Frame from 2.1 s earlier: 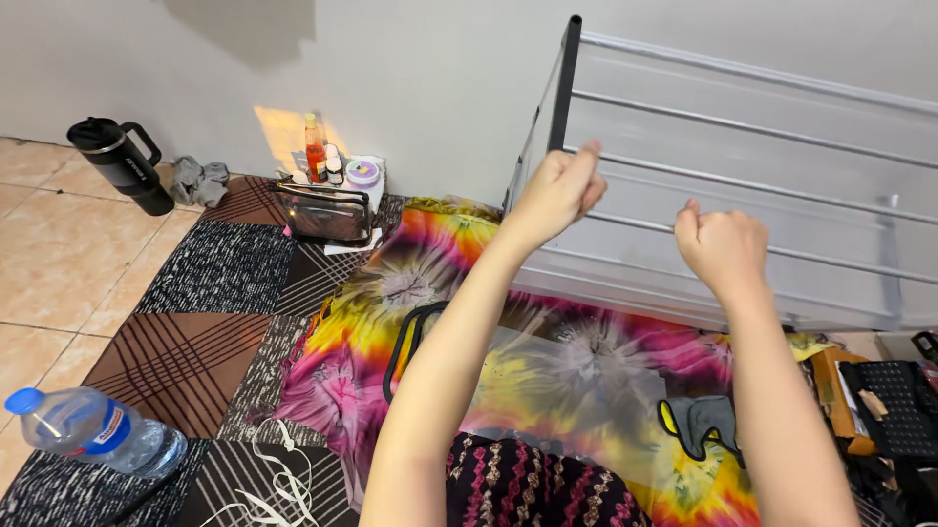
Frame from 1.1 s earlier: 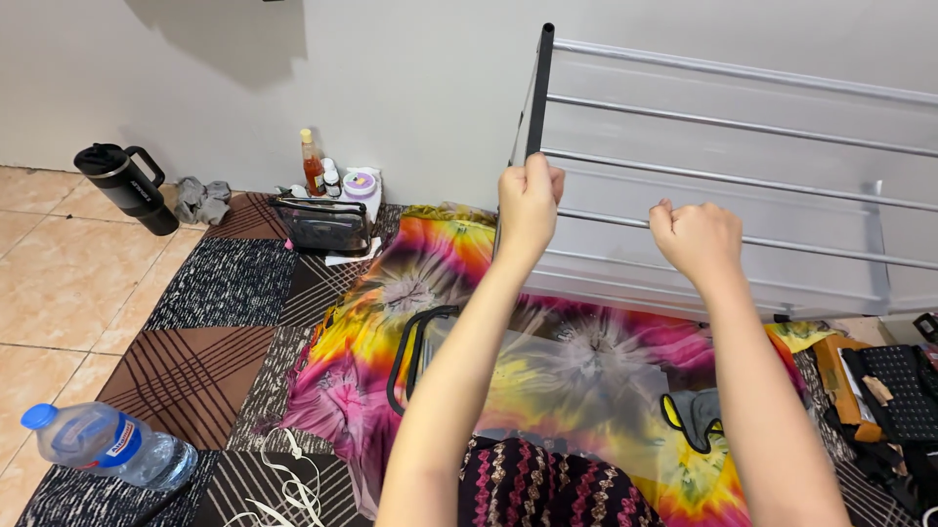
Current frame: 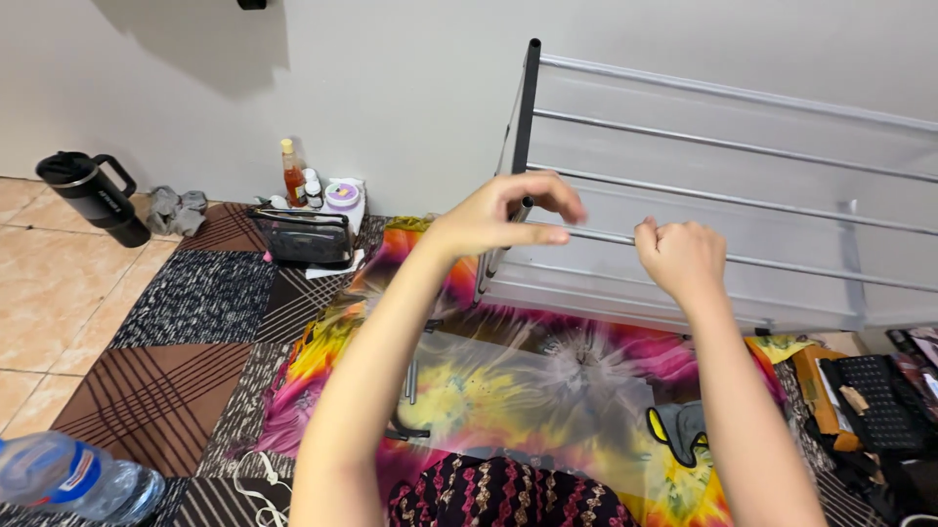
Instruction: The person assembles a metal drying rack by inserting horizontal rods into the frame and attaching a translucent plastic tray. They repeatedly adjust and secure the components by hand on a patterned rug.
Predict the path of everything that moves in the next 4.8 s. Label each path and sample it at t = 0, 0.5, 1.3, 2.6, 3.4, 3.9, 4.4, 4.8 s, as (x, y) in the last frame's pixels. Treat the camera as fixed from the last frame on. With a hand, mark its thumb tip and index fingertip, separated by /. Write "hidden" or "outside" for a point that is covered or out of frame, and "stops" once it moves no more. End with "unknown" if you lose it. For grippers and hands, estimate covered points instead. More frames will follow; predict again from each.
metal rack with translucent panels: (711, 205) (703, 201) (703, 191) (697, 198) (680, 188) (697, 189) (680, 239) (682, 255)
short metal tube: (520, 212) hidden hidden (529, 202) (542, 179) (645, 200) (728, 255) (726, 278)
left hand: (562, 238)/(568, 223) (576, 183)/(527, 244) (579, 176)/(525, 216) (548, 226)/(506, 153) (448, 268)/(449, 247) (498, 280)/(496, 245) (571, 248)/(521, 187) (555, 133)/(522, 146)
right hand: (646, 221)/(661, 254) (651, 223)/(663, 256) (646, 210)/(659, 240) (650, 209)/(651, 225) (650, 188)/(652, 209) (737, 211)/(725, 212) (783, 224)/(766, 225) (790, 222)/(791, 216)

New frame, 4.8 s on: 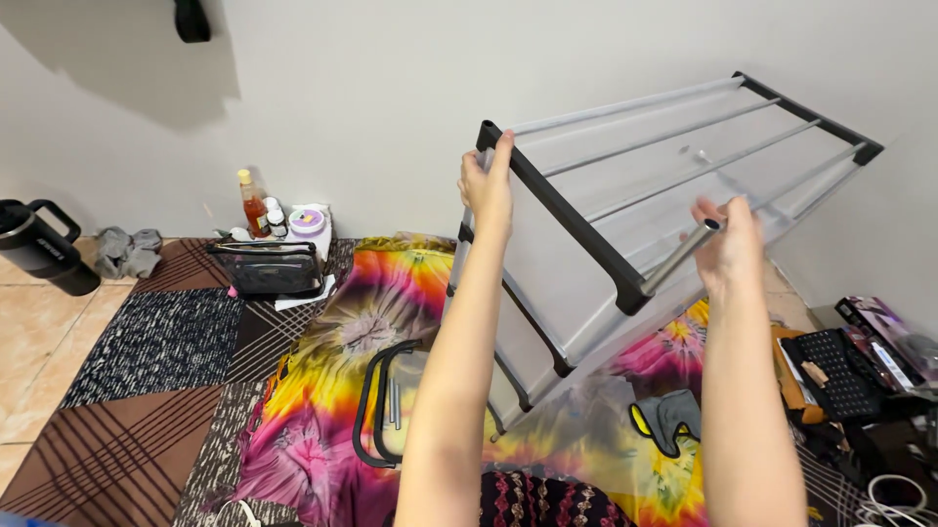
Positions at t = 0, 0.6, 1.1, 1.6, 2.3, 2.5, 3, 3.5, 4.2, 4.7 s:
metal rack with translucent panels: (638, 242) (618, 231) (614, 231) (653, 197) (660, 188) (657, 190) (662, 196) (661, 189) (657, 191) (650, 191)
short metal tube: (679, 259) (723, 259) hidden hidden (621, 253) (618, 260) (630, 255) (642, 250) (628, 264) (642, 246)
left hand: (509, 135)/(479, 150) (506, 158)/(468, 159) (532, 167)/(460, 149) (563, 121)/(519, 70) (553, 165)/(501, 116) (562, 173)/(505, 117) (564, 189)/(511, 127) (561, 182)/(506, 121) (559, 182)/(502, 121) (548, 185)/(492, 126)
right hand: (729, 203)/(729, 198) (773, 170)/(821, 149) (765, 186)/(763, 260) (730, 196)/(741, 261) (655, 213)/(631, 229) (653, 216)/(639, 226) (635, 227)/(673, 266) (646, 218)/(633, 263) (631, 238)/(630, 263) (673, 205)/(673, 265)

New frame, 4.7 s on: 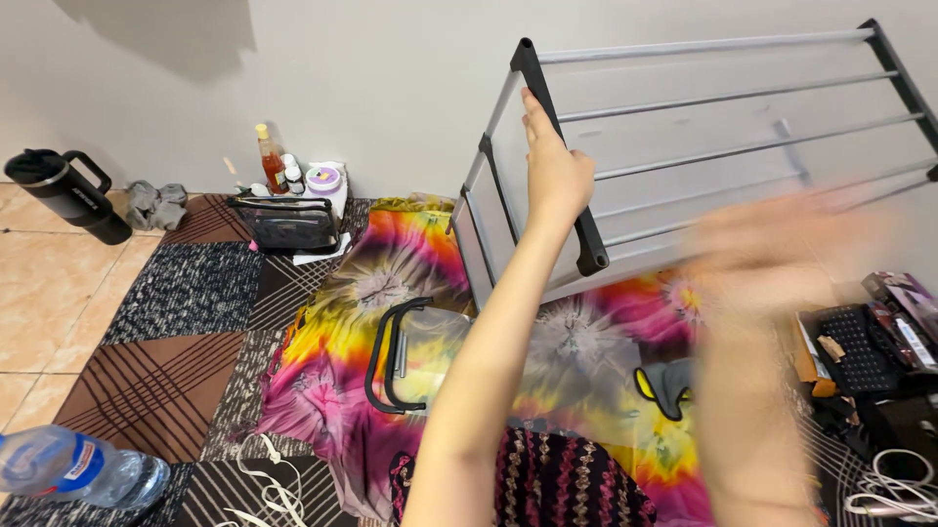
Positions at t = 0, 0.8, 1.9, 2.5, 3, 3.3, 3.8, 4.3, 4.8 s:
metal rack with translucent panels: (682, 168) (690, 160) (650, 150) (578, 162) (578, 162) (578, 162) (578, 162) (578, 162) (632, 167)
short metal tube: (679, 202) (709, 187) (576, 215) (444, 300) (423, 345) (421, 341) (423, 341) (417, 352) (417, 352)
left hand: (575, 151)/(522, 87) (568, 102)/(525, 65) (532, 150)/(543, 97) (452, 337)/(452, 331) (433, 375)/(430, 371) (430, 372)/(425, 362) (429, 367)/(423, 363) (475, 282)/(464, 276) (506, 230)/(492, 199)
right hand: (704, 170)/(698, 234) (720, 161)/(701, 159) (600, 202)/(590, 200) (461, 297)/(461, 282) (443, 352)/(434, 345) (445, 351)/(436, 341) (449, 353)/(440, 343) (540, 292)/(535, 293) (655, 217)/(655, 175)

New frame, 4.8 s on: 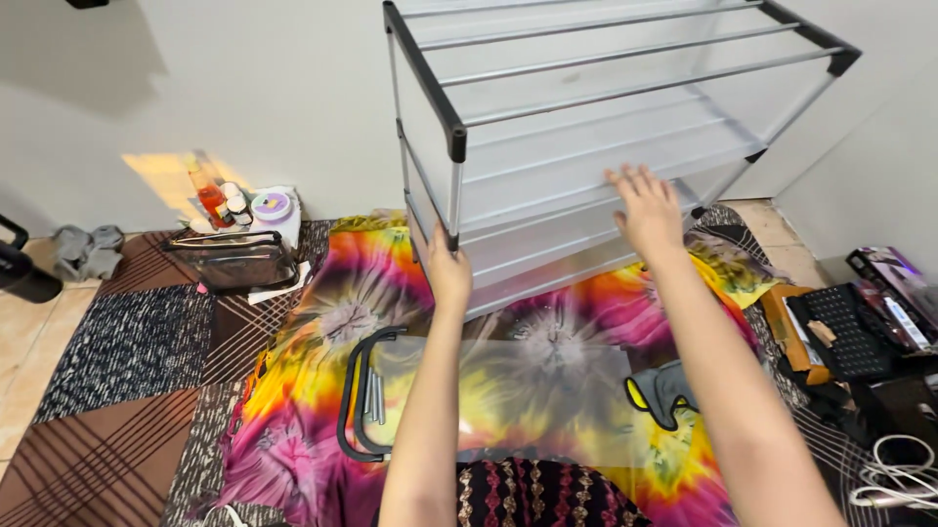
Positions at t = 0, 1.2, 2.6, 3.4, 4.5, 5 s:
metal rack with translucent panels: (586, 161) (577, 203) (591, 203) (598, 212) (552, 204) (555, 199)
left hand: (457, 249)/(436, 217) (378, 235)/(355, 217) (349, 140)/(348, 118) (349, 140)/(350, 129) (868, 208)/(867, 173) outside/(876, 250)
right hand: (617, 216)/(611, 170) (899, 228)/(891, 228) (366, 150)/(375, 148) (364, 155)/(390, 145) outside/(915, 210) outside

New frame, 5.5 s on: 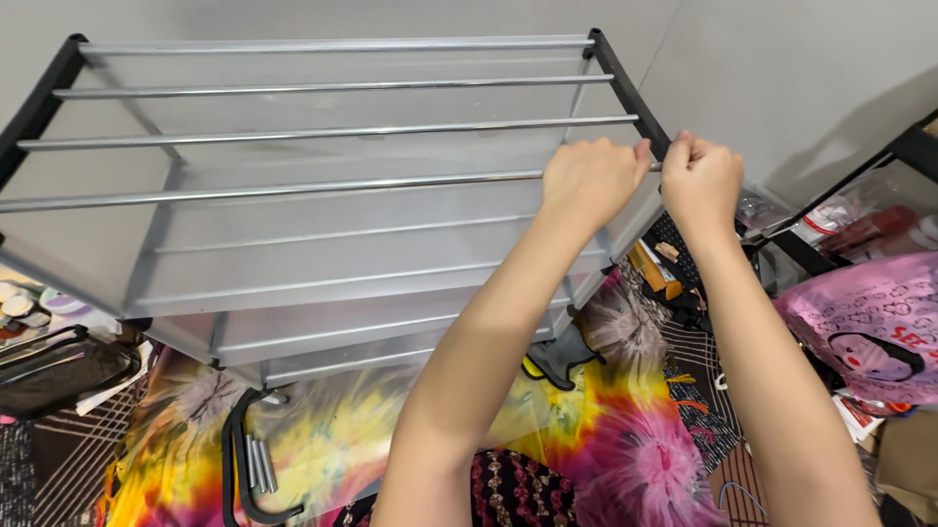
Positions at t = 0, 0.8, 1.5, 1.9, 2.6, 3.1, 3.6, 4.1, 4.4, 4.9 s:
left hand: (649, 147)/(617, 180) (667, 179)/(619, 180) (677, 189)/(628, 191) (623, 187)/(599, 174) (600, 201)/(538, 205) (581, 178)/(558, 168) (567, 174)/(565, 180) (589, 190)/(593, 185) (681, 169)/(654, 165) (644, 162)/(649, 151)
right hand: (681, 135)/(672, 168) (642, 212)/(657, 212) (726, 173)/(687, 173) (695, 153)/(691, 162) (612, 154)/(627, 191) (590, 154)/(603, 169) (586, 142)/(609, 181) (701, 146)/(657, 179) (678, 160)/(676, 173) (663, 154)/(664, 166)

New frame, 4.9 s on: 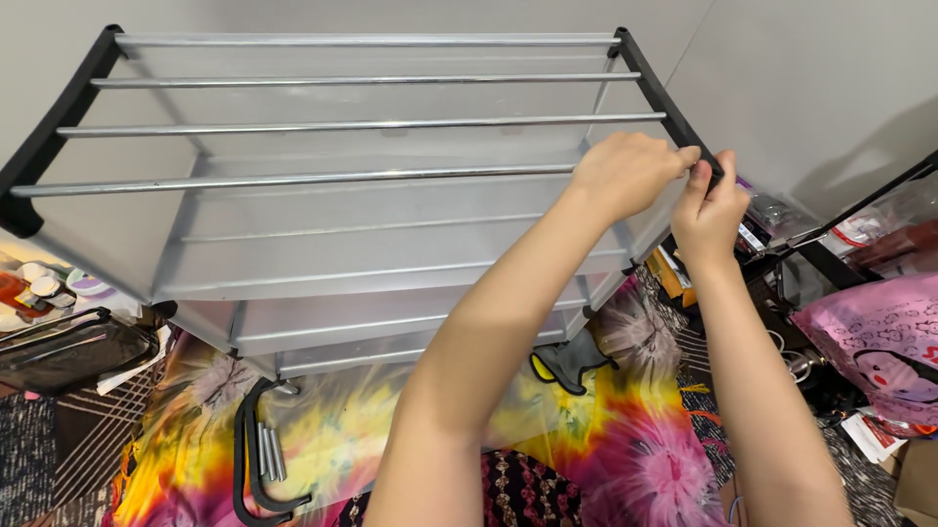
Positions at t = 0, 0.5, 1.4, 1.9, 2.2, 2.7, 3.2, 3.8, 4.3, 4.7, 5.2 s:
metal rack with translucent panels: (388, 212) (382, 216) (413, 225) (424, 229) (421, 231) (413, 235) (404, 240) (372, 268) (357, 273) (363, 273) (370, 270)
left hand: (676, 168)/(682, 156) (678, 175)/(674, 164) (540, 204)/(489, 201) (398, 204)/(335, 208) (378, 215)/(316, 222) (112, 227)/(30, 209) (81, 234)/(51, 201) (29, 279)/(54, 263) (39, 276)/(61, 243) (31, 270)/(60, 239) (20, 269)/(61, 249)
right hand: (697, 160)/(696, 172) (704, 165)/(698, 174) (730, 185)/(720, 193) (731, 189)/(720, 197) (727, 190)/(710, 185) unknown

